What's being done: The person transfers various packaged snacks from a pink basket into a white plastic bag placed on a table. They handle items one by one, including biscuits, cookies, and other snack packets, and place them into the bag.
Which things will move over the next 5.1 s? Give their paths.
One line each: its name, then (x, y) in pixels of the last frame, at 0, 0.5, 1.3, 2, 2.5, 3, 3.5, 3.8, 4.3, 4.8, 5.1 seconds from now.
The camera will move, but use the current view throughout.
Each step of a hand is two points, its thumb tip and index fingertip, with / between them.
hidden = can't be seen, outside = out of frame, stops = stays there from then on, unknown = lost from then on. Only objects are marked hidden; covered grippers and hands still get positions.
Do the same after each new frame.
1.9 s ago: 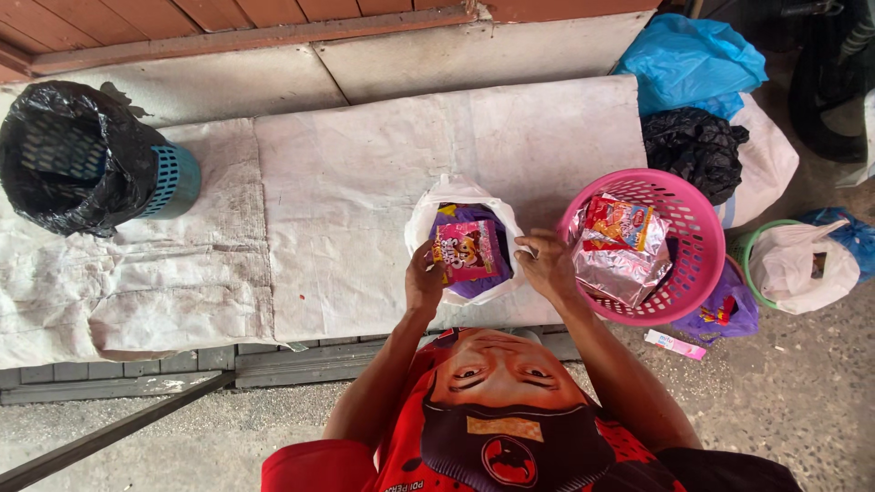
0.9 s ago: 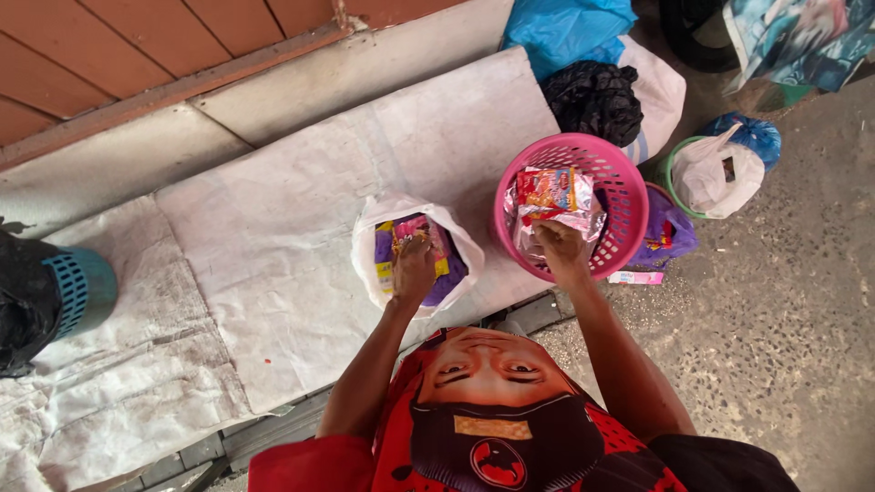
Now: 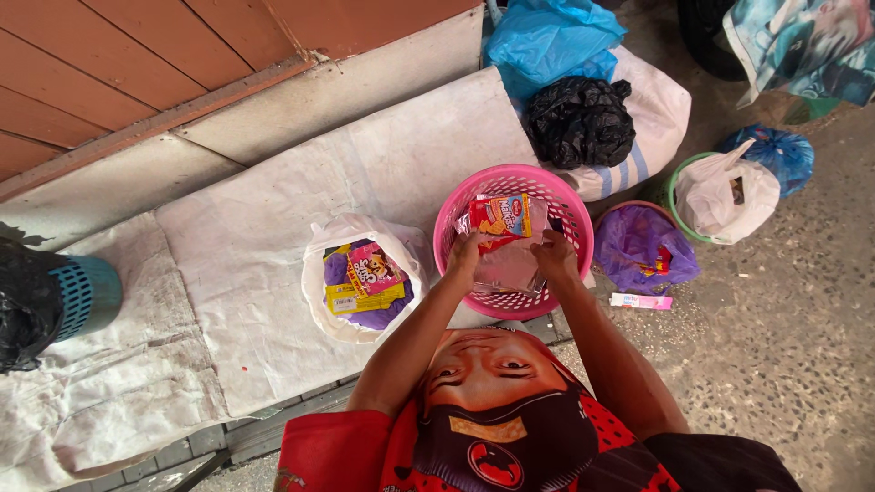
red Malkist packet with silver foil: (505, 230) (509, 225) (465, 252) (361, 298) (339, 288) (345, 306) (356, 278) (372, 281) (392, 282) (368, 264) (368, 264)
crumpled silver foil wrapper with white paper: hidden hidden hidden (494, 257) (494, 257) (494, 257) (494, 257) (494, 257) (494, 257) (494, 257) (513, 237)
left hand: (476, 229)/(473, 225) (480, 217)/(465, 213) (439, 262)/(433, 252) (317, 330)/(301, 319) (316, 336)/(310, 313) (315, 334)/(302, 312) (371, 308)/(365, 282) (369, 310)/(371, 292) (359, 272)/(353, 245) (407, 248)/(415, 242) (482, 229)/(490, 230)
right hand: (534, 247)/(546, 233) (538, 242)/(538, 227) (517, 257)/(517, 230) (405, 290)/(398, 266) (376, 276)/(369, 257) (387, 296)/(381, 265) (375, 258)/(386, 257) (387, 256)/(396, 253) (401, 257)/(410, 245) (490, 237)/(489, 229) (556, 226)/(555, 235)

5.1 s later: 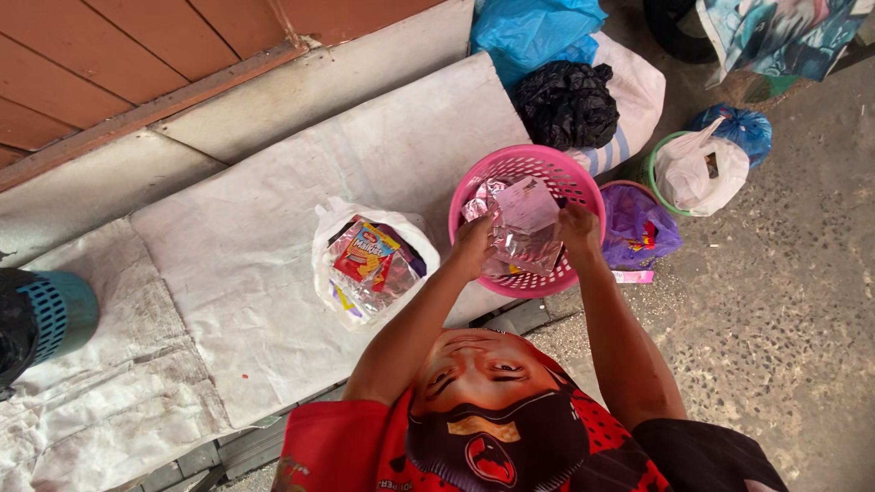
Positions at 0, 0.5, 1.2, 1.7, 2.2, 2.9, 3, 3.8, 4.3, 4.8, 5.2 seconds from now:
crumpled silver foil wrapper with white paper: (518, 223) (509, 224) (513, 226) (537, 221) (496, 236) (384, 291) (379, 285) (376, 278) (373, 266) (369, 274) (370, 275)
left hand: (489, 216)/(494, 218) (486, 213)/(473, 221) (493, 222)/(483, 220) (512, 212)/(507, 205) (433, 251)/(418, 233) (339, 333)/(330, 318) (338, 336)/(328, 318) (373, 319)/(372, 304) (390, 311)/(393, 296) (377, 289)/(377, 277) (452, 251)/(462, 243)
right hand: (559, 209)/(558, 218) (539, 218)/(545, 196) (544, 212)/(547, 211) (571, 217)/(569, 213) (535, 230)/(532, 221) (404, 281)/(404, 277) (400, 277)/(399, 271) (427, 305)/(420, 294) (416, 301)/(411, 297) (429, 287)/(422, 284) (542, 223)/(546, 224)

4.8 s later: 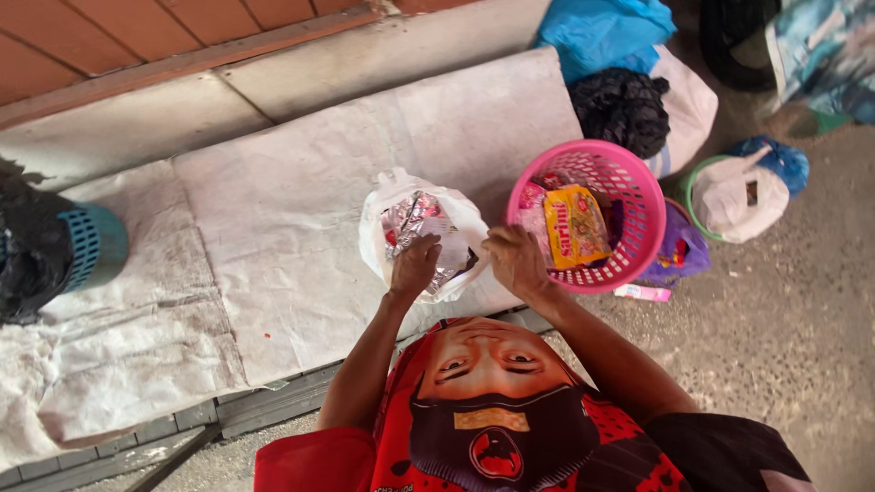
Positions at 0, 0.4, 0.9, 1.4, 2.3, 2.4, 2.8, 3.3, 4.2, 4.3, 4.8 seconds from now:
white plastic bag: (422, 238) (422, 240) (422, 240) (422, 240) (422, 240) (422, 240) (440, 244) (444, 242) (422, 243) stops
yellow Sarimi noodle packet: (576, 227) (576, 227) (571, 227) (576, 225) (461, 238) (454, 240) (443, 246) (422, 253) (397, 258) stops
left hand: (438, 248)/(438, 237) (521, 223)/(528, 218) (546, 208)/(553, 215) (569, 217)/(568, 215) (408, 269)/(404, 252) (402, 277)/(400, 257) (388, 279)/(387, 256) (385, 280)/(379, 254) (497, 232)/(497, 228) (526, 227)/(531, 239) (540, 209)/(529, 223)
right hand: (494, 253)/(488, 248) (610, 211)/(612, 214) (597, 219)/(598, 216) (604, 221)/(608, 207) (485, 231)/(483, 222) (476, 233)/(473, 225) (461, 241)/(461, 232) (445, 269)/(441, 247) (578, 202)/(573, 200) (597, 206)/(595, 200) (594, 210)/(586, 215)

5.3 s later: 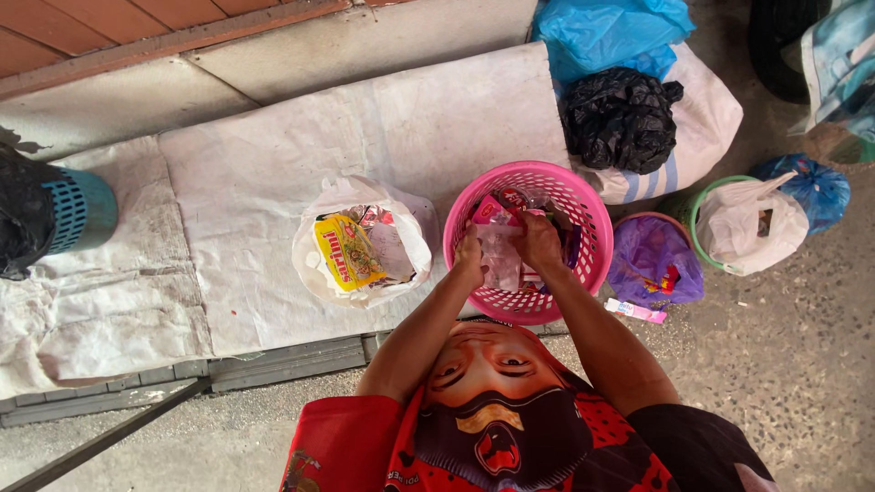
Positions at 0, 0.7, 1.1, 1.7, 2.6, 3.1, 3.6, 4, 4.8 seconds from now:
translucent pale pink packet: (499, 254) (519, 250) (448, 253) (331, 259) (366, 253) (371, 260) stops
bright pink snack packet: (492, 212) (492, 212) (492, 212) (492, 212) (492, 212) (492, 212) (493, 227) (499, 236) (495, 244)
left hand: (470, 222)/(476, 234) (502, 240)/(492, 214) (418, 255)/(420, 238) (309, 275)/(307, 262) (366, 280)/(364, 256) (384, 245)/(386, 229) (488, 233)/(478, 213) (482, 234)/(470, 208) (467, 236)/(466, 224)
right hand: (513, 239)/(519, 214) (550, 234)/(548, 225) (483, 227)/(481, 215) (365, 267)/(373, 249) (393, 260)/(401, 246) (501, 227)/(499, 221) (530, 235)/(528, 228) (534, 239)/(529, 234) (524, 239)/(521, 234)

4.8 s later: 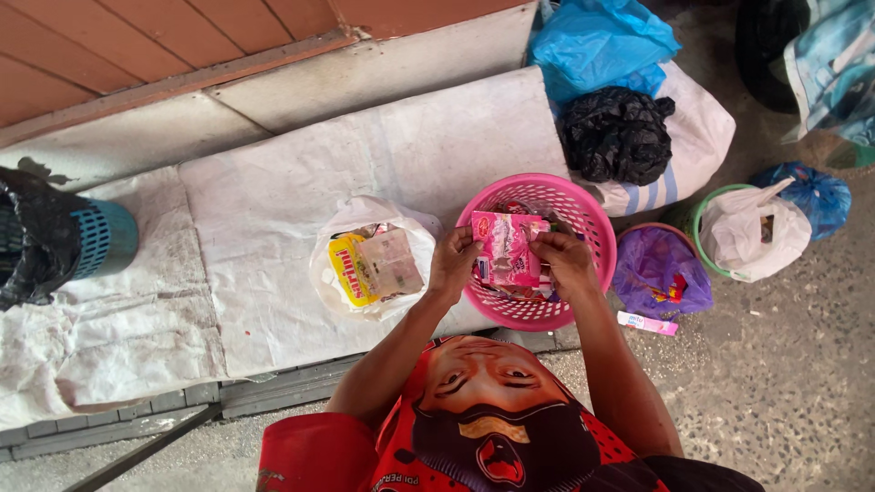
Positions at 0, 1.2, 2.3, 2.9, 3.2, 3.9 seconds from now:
bright pink snack packet: (507, 249) (355, 259) (363, 255) stops
pink and white Milku wrapper: (535, 263) (535, 263) (535, 263) (523, 255) (521, 258) (495, 232)
left hand: (481, 242)/(479, 230) (374, 296)/(374, 272) (468, 245)/(472, 238) (500, 235)/(498, 254) (500, 237)/(513, 258) (451, 227)/(480, 223)
right hand: (535, 243)/(532, 238) (397, 281)/(400, 269) (544, 250)/(542, 247) (541, 246)/(533, 248) (536, 250)/(527, 257) (519, 235)/(510, 227)

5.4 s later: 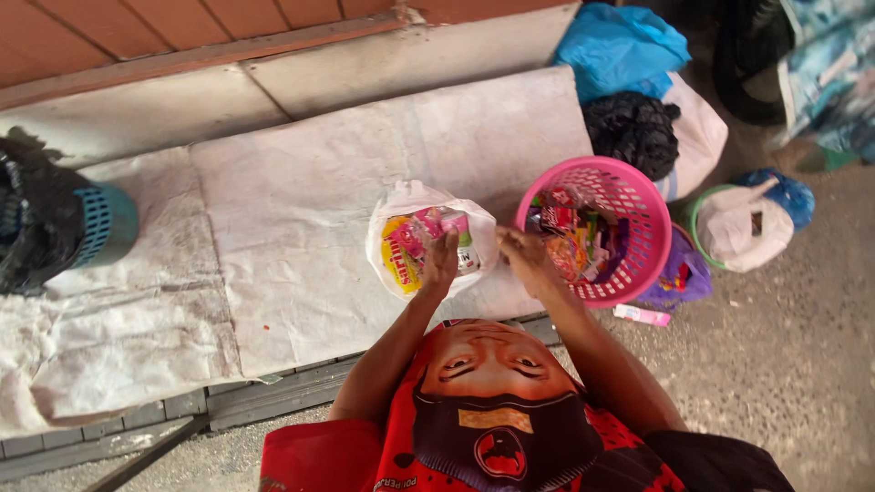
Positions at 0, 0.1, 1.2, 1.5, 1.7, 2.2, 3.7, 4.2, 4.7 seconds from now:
white plastic bag: (431, 242) (431, 242) (431, 242) (431, 242) (431, 242) (431, 242) (411, 254) (404, 259) (406, 263)
small dark red snack wrapper: (555, 217) (555, 217) (562, 211) (560, 216) (560, 219) (583, 207) (414, 252) (401, 253) (392, 263)
left hand: (461, 238)/(456, 226) (463, 221)/(467, 219) (554, 189)/(547, 202) (545, 201)/(535, 215) (545, 200)/(536, 214) (566, 191)/(561, 203) (426, 280)/(418, 262) (419, 275)/(405, 252) (440, 244)/(440, 242)
right hand: (501, 240)/(498, 232) (529, 221)/(521, 215) (582, 217)/(574, 215) (580, 216)/(572, 215) (582, 223)/(576, 222) (610, 208)/(601, 207) (451, 249)/(457, 234) (448, 247)/(459, 226) (472, 208)/(471, 201)

